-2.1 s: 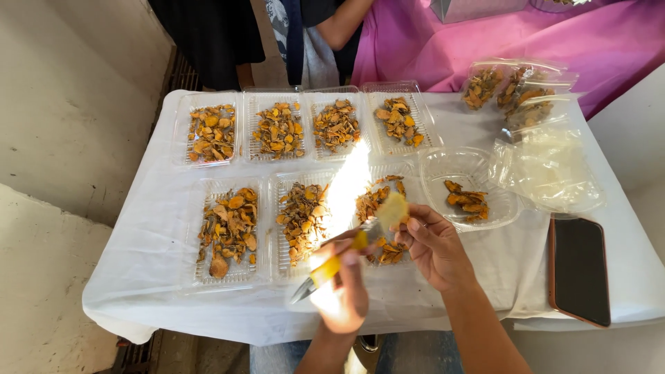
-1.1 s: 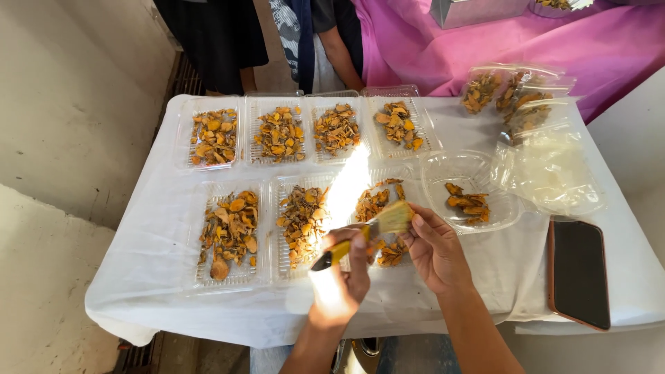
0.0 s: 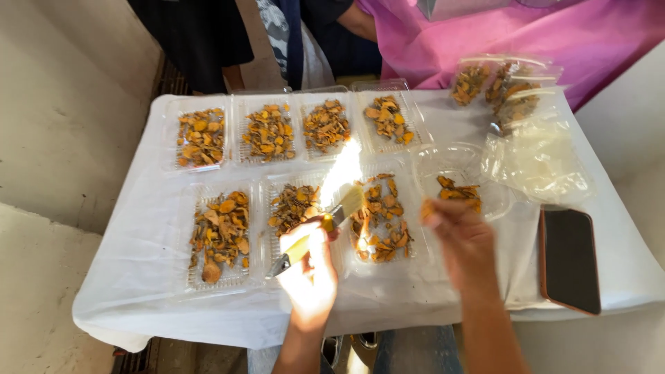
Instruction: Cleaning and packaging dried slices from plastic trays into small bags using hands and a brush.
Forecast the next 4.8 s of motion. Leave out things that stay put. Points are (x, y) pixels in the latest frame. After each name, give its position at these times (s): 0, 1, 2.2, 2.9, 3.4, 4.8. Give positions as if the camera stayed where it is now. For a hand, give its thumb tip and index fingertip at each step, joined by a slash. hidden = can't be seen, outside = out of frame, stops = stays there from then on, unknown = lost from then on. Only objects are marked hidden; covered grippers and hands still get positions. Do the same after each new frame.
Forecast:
yellow-handled brush: (316, 231) (330, 254) (339, 252) (336, 235) (325, 237) (345, 246)
dried orange slice: hidden (377, 238) (389, 229) (395, 225) hidden hidden
left hand: (321, 238)/(318, 229) (333, 259)/(333, 251) (337, 254)/(346, 251) (332, 237)/(339, 229) (327, 241)/(328, 238) (342, 252)/(351, 245)
right hand: (431, 221)/(431, 205) (379, 238)/(387, 239) (399, 235)/(389, 225) (404, 237)/(400, 233) (458, 213)/(457, 213) (406, 221)/(401, 213)

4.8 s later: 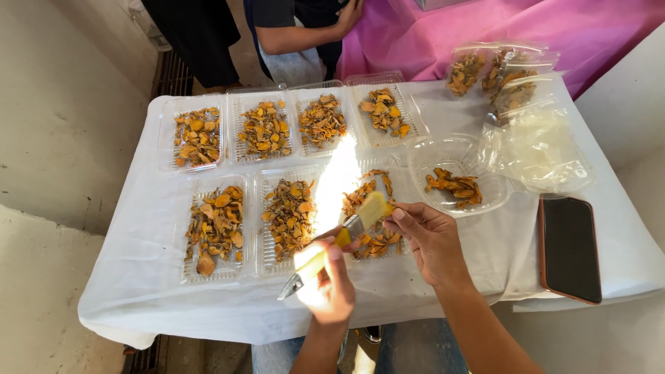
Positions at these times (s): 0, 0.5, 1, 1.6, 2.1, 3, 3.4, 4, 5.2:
yellow-handled brush: (337, 242) (332, 242) (360, 241) (354, 244) (356, 248) (297, 263) (306, 254) (342, 236) (299, 250)
dried orange slice: (389, 210) (392, 212) (401, 201) (390, 197) (407, 192) hidden hidden hidden hidden
dried orange slice: hidden hidden hidden hidden hidden hidden (366, 204) (395, 197) hidden
left hand: (334, 249)/(343, 241) (334, 250)/(336, 241) (360, 252)/(357, 240) (360, 255)/(356, 241) (361, 257)/(359, 246) (303, 264)/(297, 253) (311, 260)/(305, 247) (338, 243)/(337, 234) (298, 258)/(294, 247)
right hand: (400, 215)/(395, 208) (402, 215)/(399, 205) (401, 220)/(408, 210) (391, 218)/(399, 197) (414, 203)/(423, 188) (370, 206)/(377, 215) (374, 207)/(374, 201) (394, 198)/(385, 201) (370, 217)/(371, 217)

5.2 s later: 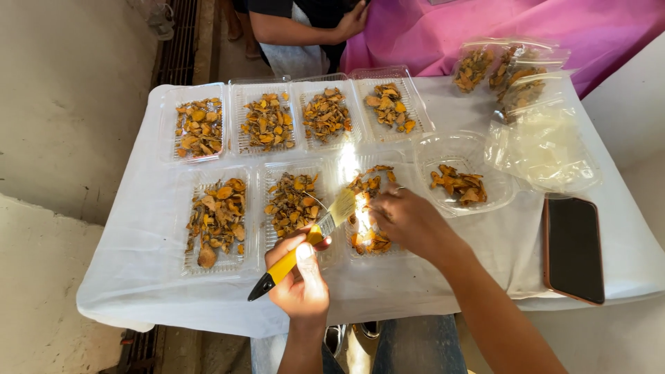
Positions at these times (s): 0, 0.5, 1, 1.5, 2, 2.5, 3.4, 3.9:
yellow-handled brush: (306, 243) (314, 245) (350, 240) (317, 243) (298, 248) (307, 249) (323, 238) (313, 243)
dried orange slice: hidden (375, 203) (392, 202) (459, 182) hidden hidden hidden hidden
dried orange slice: hidden hidden hidden hidden hidden (363, 206) (401, 209) hidden
left hand: (305, 252)/(301, 240) (316, 254)/(311, 242) (350, 252)/(346, 239) (322, 250)/(317, 237) (302, 256)/(297, 244) (311, 257)/(306, 242) (328, 247)/(325, 234) (316, 250)/(311, 236)
right hand: (376, 212)/(377, 212) (381, 205)/(376, 199) (398, 204)/(389, 203) (461, 185)/(462, 185) (372, 207)/(379, 207) (374, 208)/(377, 210) (416, 217)/(415, 218) (407, 209)/(408, 201)

